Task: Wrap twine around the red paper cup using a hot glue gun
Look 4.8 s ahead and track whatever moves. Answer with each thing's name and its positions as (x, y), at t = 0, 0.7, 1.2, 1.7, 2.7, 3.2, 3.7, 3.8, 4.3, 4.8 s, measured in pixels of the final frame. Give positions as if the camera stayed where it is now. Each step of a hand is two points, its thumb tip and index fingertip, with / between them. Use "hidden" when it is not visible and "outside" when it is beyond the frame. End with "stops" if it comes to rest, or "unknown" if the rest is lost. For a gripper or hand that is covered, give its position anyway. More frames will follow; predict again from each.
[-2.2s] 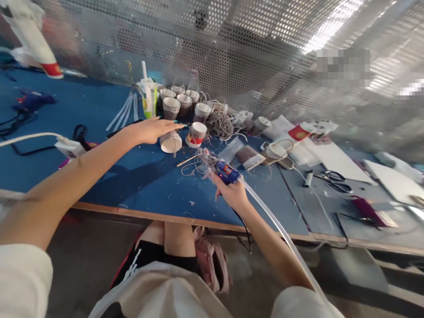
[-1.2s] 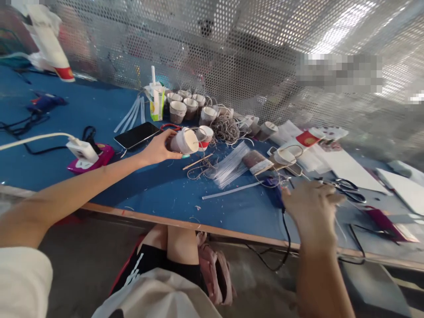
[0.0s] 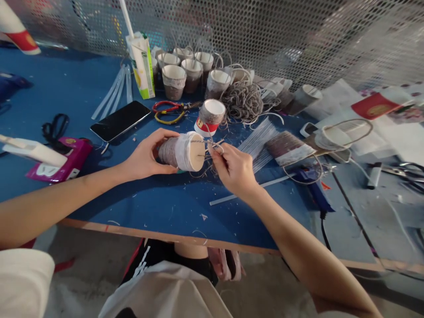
twine-wrapped cup with handle: (182, 152) (180, 151) (181, 152) (181, 153) (185, 152) (186, 153) (186, 153) (185, 152) (165, 125) (148, 115)
left hand: (180, 170)/(180, 137) (180, 168)/(179, 137) (180, 169)/(181, 138) (179, 168)/(181, 138) (180, 172)/(181, 143) (181, 174)/(182, 144) (181, 173)/(180, 143) (181, 172)/(179, 140) (176, 145)/(158, 116) (170, 130)/(152, 115)
right hand: (212, 151)/(219, 165) (211, 151)/(216, 165) (212, 152)/(216, 165) (212, 155)/(216, 165) (218, 157)/(217, 161) (214, 153)/(223, 172) (214, 154)/(223, 172) (215, 158)/(219, 170) (240, 145)/(245, 146) (236, 138)/(238, 150)

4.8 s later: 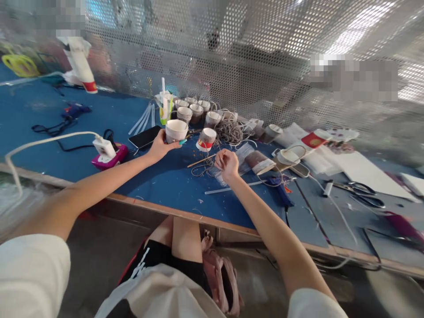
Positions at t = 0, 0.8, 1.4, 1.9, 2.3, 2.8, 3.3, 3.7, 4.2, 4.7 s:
twine-wrapped cup with handle: (176, 132) (145, 85) (167, 119) stops
left hand: (182, 143)/(170, 134) (155, 103)/(141, 85) (164, 128)/(163, 115) (163, 126)/(163, 112) (162, 122)/(157, 107) (204, 163)/(201, 159) (196, 167)/(199, 166) (195, 166)/(192, 173) (196, 165)/(194, 168) (195, 165)/(189, 173)
right hand: (223, 151)/(224, 158) (215, 160)/(217, 159) (212, 163)/(212, 163) (213, 163)/(213, 163) (218, 149)/(216, 151) (200, 161)/(206, 169) (196, 164)/(205, 175) (196, 167)/(206, 177) (199, 163)/(208, 173) (197, 167)/(209, 175)

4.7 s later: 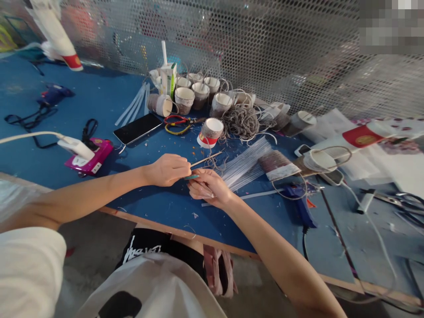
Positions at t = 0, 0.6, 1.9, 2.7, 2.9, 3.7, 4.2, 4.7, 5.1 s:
left hand: (188, 172)/(182, 179) (172, 133)/(172, 136) (182, 145)/(175, 153) (154, 128)/(141, 115) (159, 128)/(142, 111) (190, 157)/(195, 142) (189, 155)/(193, 137) (204, 154)/(200, 117) (213, 148)/(204, 105)
right hand: (190, 176)/(206, 185) (187, 174)/(197, 186) (188, 170)/(199, 189) (249, 134)/(238, 162) (248, 133)/(238, 161) (238, 136)/(238, 161) (226, 139)/(223, 152) (238, 137)/(235, 128) (246, 135)/(220, 132)

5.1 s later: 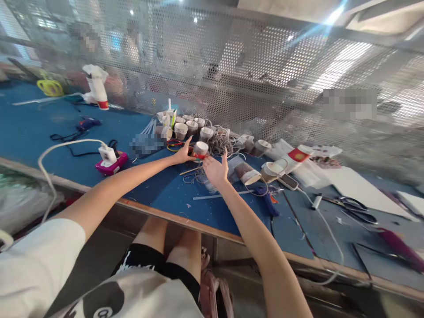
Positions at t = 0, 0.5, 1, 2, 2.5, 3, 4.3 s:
blue hot glue gun: (266, 198) (266, 198) (266, 198) (266, 198) (281, 201) (335, 161) (213, 168)
red paper cup partly wrapped in twine: (200, 151) (190, 151) (188, 162) (159, 133) (175, 147) (177, 149) (181, 155)
loose length of twine: (192, 178) (192, 178) (194, 175) (198, 170) (193, 173) (192, 173) (200, 167)
left hand: (200, 161)/(194, 133) (194, 162)/(188, 135) (180, 179)/(179, 147) (165, 144)/(146, 128) (177, 160)/(166, 138) (178, 160)/(170, 138) (180, 164)/(179, 144)
right hand: (222, 152)/(205, 151) (194, 163)/(194, 155) (186, 168)/(186, 167) (264, 172)/(272, 172) (272, 202)/(291, 206) (309, 165)/(300, 163) (195, 167)/(203, 183)

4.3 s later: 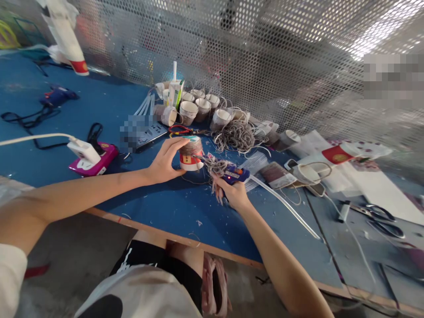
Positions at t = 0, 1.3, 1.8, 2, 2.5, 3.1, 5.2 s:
blue hot glue gun: (235, 175) (239, 173) (242, 172) (242, 171) (251, 176) (247, 178) (218, 180)
red paper cup partly wrapped in twine: (191, 154) (191, 152) (192, 152) (192, 152) (193, 151) (193, 154) (166, 127)
loose length of twine: (213, 168) (215, 168) (218, 166) (218, 167) (223, 169) (222, 170) (203, 163)
left hand: (189, 165)/(190, 140) (191, 165)/(189, 139) (190, 165)/(188, 139) (191, 166)/(187, 138) (191, 171)/(182, 133) (191, 173)/(182, 139) (175, 147)/(153, 99)
right hand: (210, 173)/(218, 192) (212, 172)/(222, 188) (217, 170)/(225, 189) (218, 171)/(226, 189) (222, 170)/(223, 183) (217, 172)/(226, 196) (196, 132)/(201, 160)

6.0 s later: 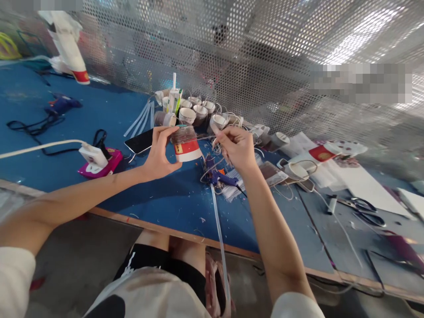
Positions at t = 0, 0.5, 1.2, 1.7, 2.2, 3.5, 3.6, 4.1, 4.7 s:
red paper cup partly wrapped in twine: (186, 145) (192, 151) (192, 150) (191, 150) (192, 149) (190, 152) (187, 148) (182, 141) (184, 142)
loose length of twine: (215, 148) (217, 147) (212, 155) (208, 162) hidden (209, 161) (209, 160) (206, 168) (202, 169)
left hand: (185, 159)/(180, 128) (191, 168)/(187, 134) (192, 170)/(184, 136) (189, 174)/(180, 136) (185, 173)/(181, 131) (189, 166)/(187, 136) (188, 161)/(183, 133) (188, 155)/(175, 125) (188, 160)/(173, 128)
right hand: (215, 127)/(217, 144) (221, 127)/(220, 143) (209, 134)/(212, 148) (203, 138)/(206, 151) unknown

